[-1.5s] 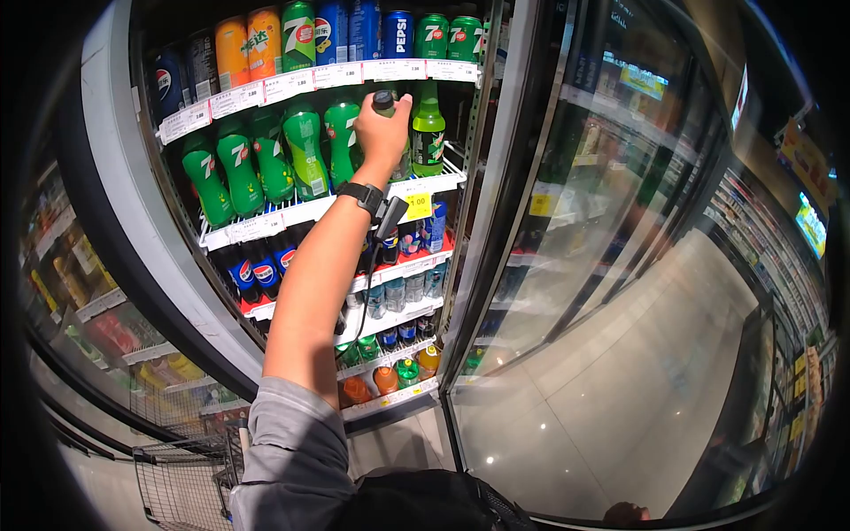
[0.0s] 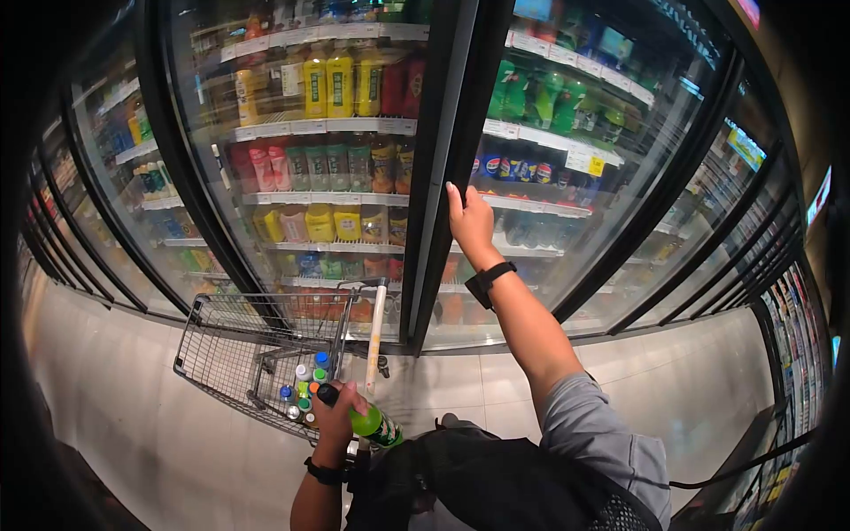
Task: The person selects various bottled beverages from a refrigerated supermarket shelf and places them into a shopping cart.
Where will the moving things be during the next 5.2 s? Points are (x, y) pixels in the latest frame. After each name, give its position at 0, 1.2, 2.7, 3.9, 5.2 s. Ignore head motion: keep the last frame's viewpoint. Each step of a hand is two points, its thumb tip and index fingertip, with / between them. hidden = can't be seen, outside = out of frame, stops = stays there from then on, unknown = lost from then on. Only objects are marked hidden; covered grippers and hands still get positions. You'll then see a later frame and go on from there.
green Mountain Dew bottle: (365, 419) (481, 349) (529, 354) (534, 363) (548, 354)
black-framed glass fridge door: (558, 173) (614, 213) stops
left hand: (350, 382)/(348, 400) (421, 322)/(451, 302) (478, 340)/(539, 330) (510, 339)/(514, 318) (548, 339)/(540, 308)
right hand: (450, 187)/(463, 204) (518, 379)/(483, 346) (572, 397)/(512, 366) (563, 405)/(512, 372) (553, 394)/(523, 369)

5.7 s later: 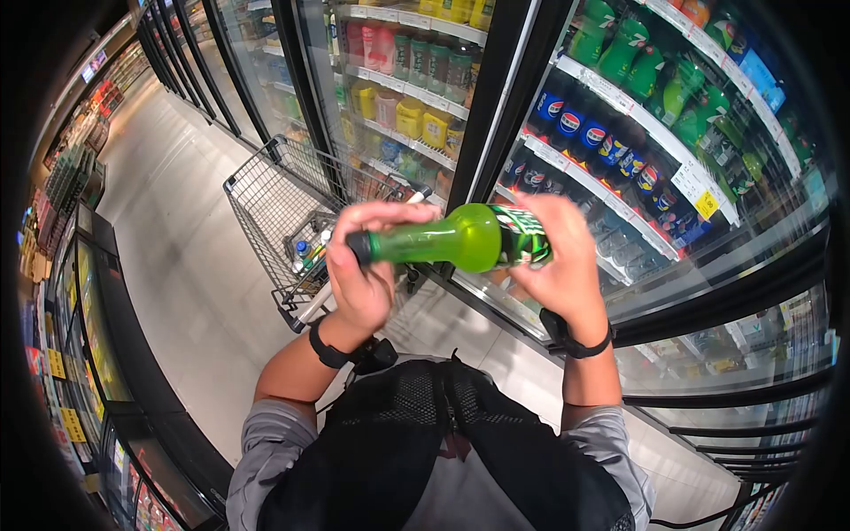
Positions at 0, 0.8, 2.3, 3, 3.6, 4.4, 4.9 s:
green Mountain Dew bottle: (465, 239) (443, 244) (445, 238) (527, 236) (507, 235) (507, 228) (510, 224)
left hand: (322, 248)/(396, 208) (408, 155)/(442, 133) (418, 175)/(459, 169) (460, 244)/(475, 223) (453, 250)/(435, 196) (454, 207)/(448, 210) (436, 174)/(461, 221)
right hand: (518, 254)/(522, 200) (441, 331)/(436, 274) (488, 301)/(420, 283) (458, 266)/(484, 197) (596, 235)/(551, 216) (585, 224)/(551, 216) (540, 208)/(528, 195)

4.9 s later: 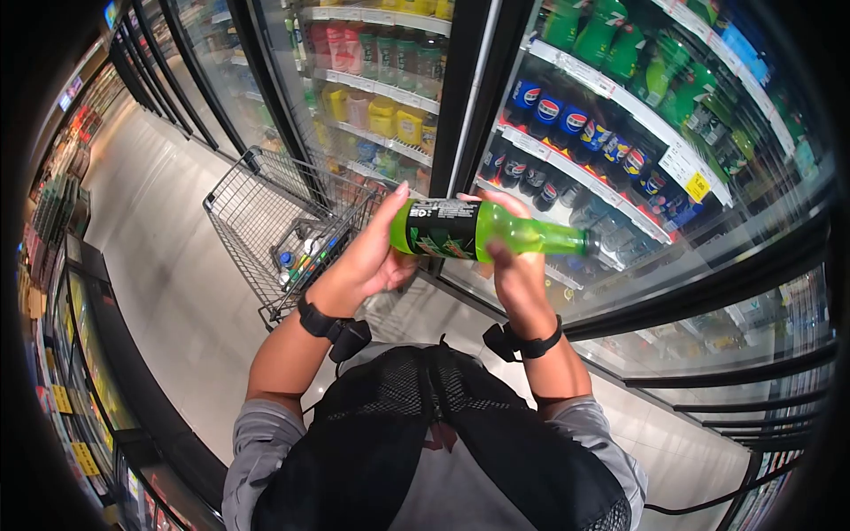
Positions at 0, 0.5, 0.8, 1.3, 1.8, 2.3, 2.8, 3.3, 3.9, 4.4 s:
green Mountain Dew bottle: (481, 232) (356, 248) (257, 219) (291, 204) (311, 211) (337, 274) stops
metal wire shopping cart: (282, 232) (282, 232) (282, 232) (289, 209) (293, 204) (282, 212) (246, 254) (236, 279) (203, 304) (183, 307)
left hand: (394, 187)/(428, 233) (359, 249)/(339, 210) (261, 192)/(251, 199) (294, 203)/(289, 203) (315, 211)/(310, 209) (300, 193)/(295, 196) (230, 356)/(229, 337) (213, 387)/(210, 382) (163, 389)/(161, 380) (144, 388)/(142, 380)
right hand: (512, 213)/(499, 197) (364, 269)/(354, 230) (289, 243)/(290, 200) (325, 215)/(330, 207) (319, 226)/(331, 222) (303, 241)/(317, 239) (270, 297)/(284, 296) (243, 343)/(258, 345) (183, 375)/(196, 380) (160, 380)/(170, 390)

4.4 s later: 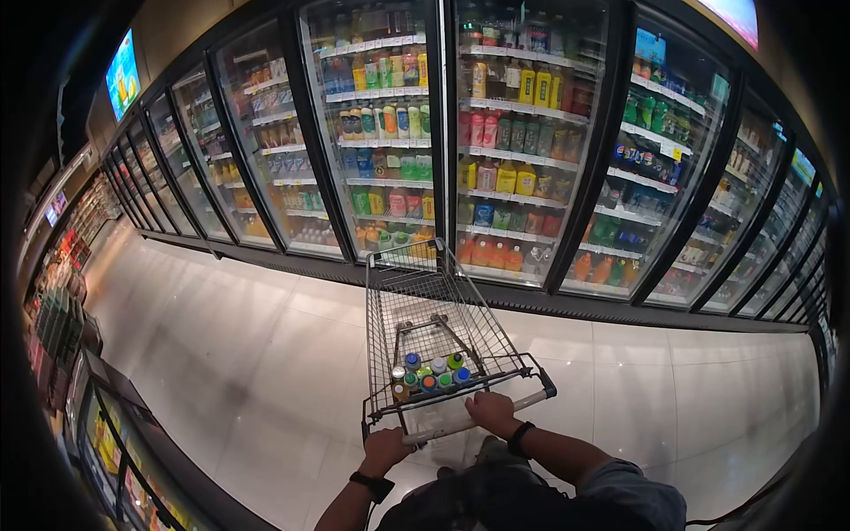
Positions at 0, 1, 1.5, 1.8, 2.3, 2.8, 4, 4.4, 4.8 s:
metal wire shopping cart: (432, 339) (332, 295) (276, 280) (250, 270) (224, 257) (205, 249) (190, 227) (192, 224) (192, 218)
black-framed glass fridge door: (276, 149) (276, 149) (276, 149) (276, 149) (276, 149) (276, 149) (279, 121) (277, 118) (276, 134)
left hand: (413, 446)/(400, 442) (313, 367)/(304, 367) (252, 328)/(245, 328) (223, 311)/(219, 312) (199, 285)/(195, 287) (188, 261)/(183, 265) (197, 209)/(195, 218) (199, 206)/(199, 215) (201, 203)/(201, 201)
right hand: (469, 400)/(480, 409) (345, 321)/(359, 327) (279, 288)/(289, 293) (247, 273)/(256, 277) (215, 251)/(221, 253) (199, 236)/(206, 238) (222, 136)/(229, 136) (220, 136)/(226, 138) (203, 153)/(205, 155)

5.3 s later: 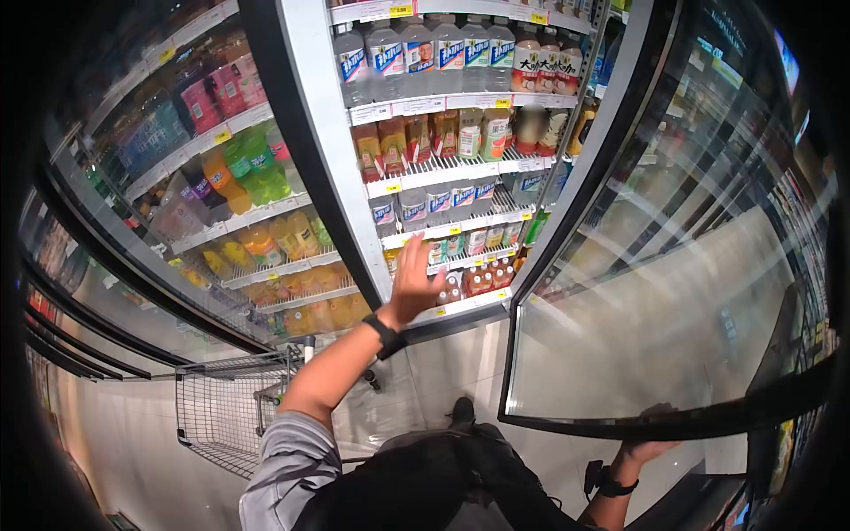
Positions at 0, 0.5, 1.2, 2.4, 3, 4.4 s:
gold and red energy drink bottle: (393, 145) (408, 138) (420, 138) (208, 473) outside (253, 518)
metal wire shopping cart: (236, 414) (236, 414) (236, 414) (236, 414) (236, 414) (246, 431)
black-framed glass fridge door: (664, 252) (668, 233) (672, 248) (548, 213) (500, 199) (491, 183)
left hand: (441, 271)/(432, 246) (419, 130)/(409, 133) (423, 118)/(405, 122) (180, 415)/(186, 389) outside/(175, 530) (324, 404)/(313, 404)
right hand: (672, 433)/(666, 415) (697, 407)/(690, 402) (684, 421)/(678, 420) (429, 360)/(437, 358) (352, 253)/(387, 260) (345, 474)/(369, 381)

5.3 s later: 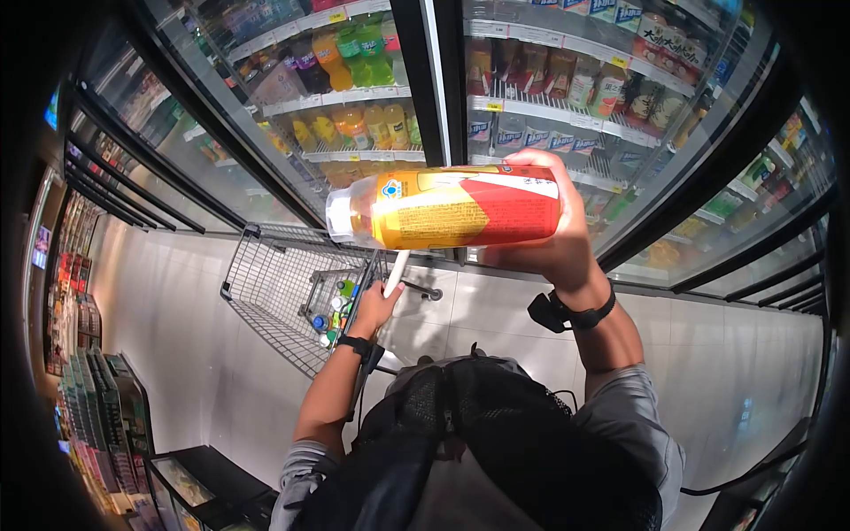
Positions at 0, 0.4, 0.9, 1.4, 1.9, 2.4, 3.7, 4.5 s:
gold and red energy drink bottle: (445, 208) (444, 246) (455, 270) (454, 288) (411, 296) (360, 315) (352, 334) (354, 345)
left hand: (401, 286)/(386, 296) (325, 264)/(361, 221) (379, 286)/(378, 241) (387, 271)/(384, 236) (359, 249)/(341, 209) (306, 261)/(318, 233) (272, 281)/(332, 262) (333, 330)/(316, 308)
right hand: (478, 263)/(507, 158) (483, 295)/(499, 192) (489, 314)/(500, 219) (487, 318)/(501, 278) (472, 354)/(427, 287) (406, 384)/(373, 318) (397, 393)/(373, 349) (397, 377)/(383, 352)

